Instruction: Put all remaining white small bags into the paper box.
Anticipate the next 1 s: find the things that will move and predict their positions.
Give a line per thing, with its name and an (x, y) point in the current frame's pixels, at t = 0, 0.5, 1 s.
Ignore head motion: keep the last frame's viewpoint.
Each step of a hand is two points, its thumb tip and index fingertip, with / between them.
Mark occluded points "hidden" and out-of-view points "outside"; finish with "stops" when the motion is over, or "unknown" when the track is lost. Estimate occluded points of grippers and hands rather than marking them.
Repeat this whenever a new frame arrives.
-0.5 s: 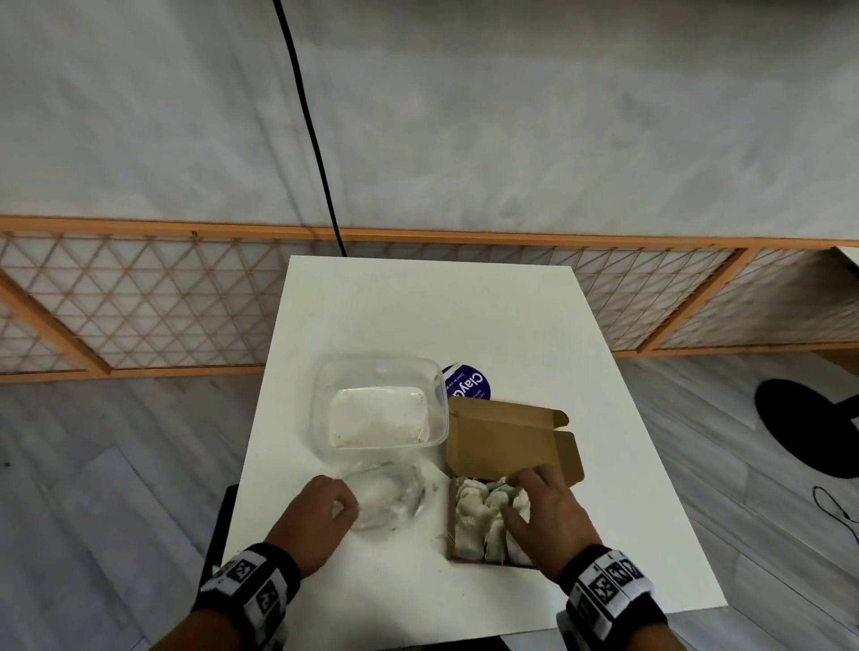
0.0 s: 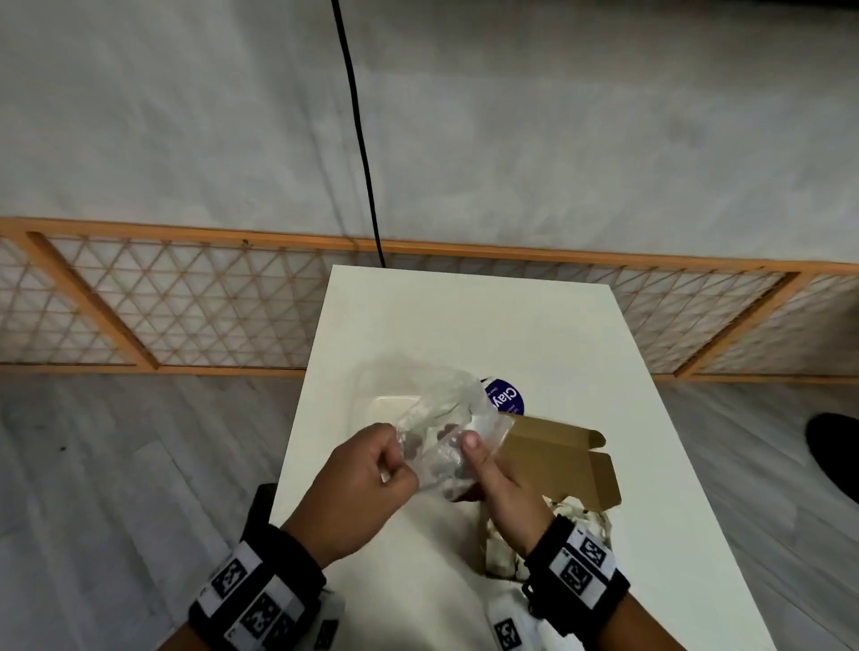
clear plastic bag: (450, 432) (429, 434) (438, 425)
left hand: (405, 473)/(389, 475) (405, 405)/(420, 387) (441, 445)/(451, 378)
right hand: (465, 430)/(439, 441) (450, 381)/(432, 419) (454, 358)/(404, 393)

